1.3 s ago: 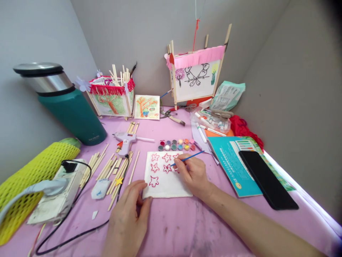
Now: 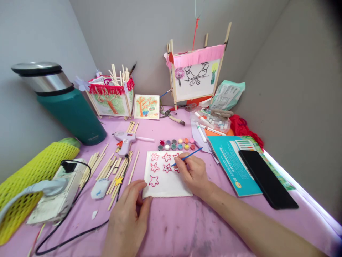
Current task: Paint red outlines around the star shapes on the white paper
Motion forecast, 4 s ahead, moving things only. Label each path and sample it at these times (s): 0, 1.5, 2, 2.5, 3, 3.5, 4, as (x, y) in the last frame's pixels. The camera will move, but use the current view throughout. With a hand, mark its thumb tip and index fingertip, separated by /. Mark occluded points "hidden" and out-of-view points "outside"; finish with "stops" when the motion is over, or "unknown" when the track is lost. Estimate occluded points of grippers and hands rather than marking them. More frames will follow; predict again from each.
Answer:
thin blue paintbrush: (186, 157) (186, 157) (189, 156) (186, 156) (188, 157) (188, 156) (195, 154)
right hand: (177, 160)/(177, 167) (177, 159)/(178, 167) (179, 159)/(178, 166) (178, 159)/(177, 164) (177, 159)/(176, 164) (179, 158)/(178, 165) (185, 156)/(183, 163)

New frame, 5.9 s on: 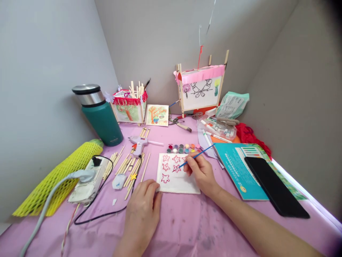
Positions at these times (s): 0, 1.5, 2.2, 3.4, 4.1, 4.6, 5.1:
thin blue paintbrush: (195, 156) (189, 137) (185, 162) stops
right hand: (188, 158)/(186, 161) (181, 140)/(180, 143) (178, 164)/(177, 169) (178, 165)/(176, 170) (179, 164)/(177, 169) (179, 164)/(178, 171) (179, 166)/(177, 173)

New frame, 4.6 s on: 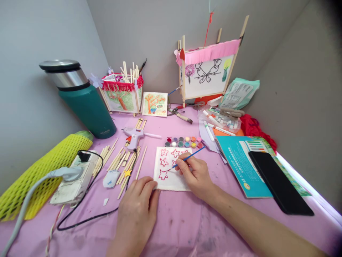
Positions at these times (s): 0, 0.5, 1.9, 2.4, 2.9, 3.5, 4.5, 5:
right hand: (179, 161)/(178, 168) (179, 162)/(177, 170) (178, 163)/(176, 172) (176, 165)/(175, 173) (177, 166)/(175, 174) (177, 166)/(176, 175) (175, 168)/(174, 175) (174, 168)/(174, 174)

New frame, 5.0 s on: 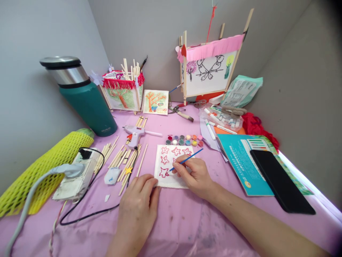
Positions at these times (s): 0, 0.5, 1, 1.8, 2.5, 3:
right hand: (175, 165)/(175, 171) (174, 168)/(174, 175) (173, 169)/(173, 178) (173, 167)/(171, 173) (172, 169)/(170, 175) (171, 170)/(169, 176)

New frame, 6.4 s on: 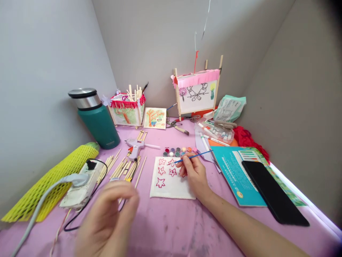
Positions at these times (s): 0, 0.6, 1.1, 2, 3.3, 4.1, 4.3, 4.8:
thin blue paintbrush: (191, 157) (189, 149) (181, 143) (180, 144) (180, 163) stops
left hand: (134, 204)/(135, 196) (154, 197)/(153, 184) stops
right hand: (184, 157)/(183, 159) (182, 149)/(180, 150) (175, 144)/(174, 148) (175, 145)/(174, 147) (174, 164)/(174, 170) (172, 166)/(172, 173) stops

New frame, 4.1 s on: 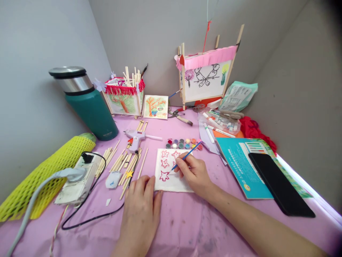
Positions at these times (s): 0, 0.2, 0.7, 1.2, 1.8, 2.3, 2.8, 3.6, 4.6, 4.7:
thin blue paintbrush: (185, 157) (185, 157) (184, 158) (184, 158) (184, 159) (183, 160) (183, 160) (182, 162) stops
right hand: (177, 160)/(177, 167) (176, 160)/(177, 167) (176, 161)/(176, 167) (176, 161)/(177, 168) (176, 162)/(177, 169) (175, 163)/(176, 169) (174, 163)/(175, 170) (172, 167)/(173, 174) (172, 167)/(172, 177) (171, 168)/(170, 177)

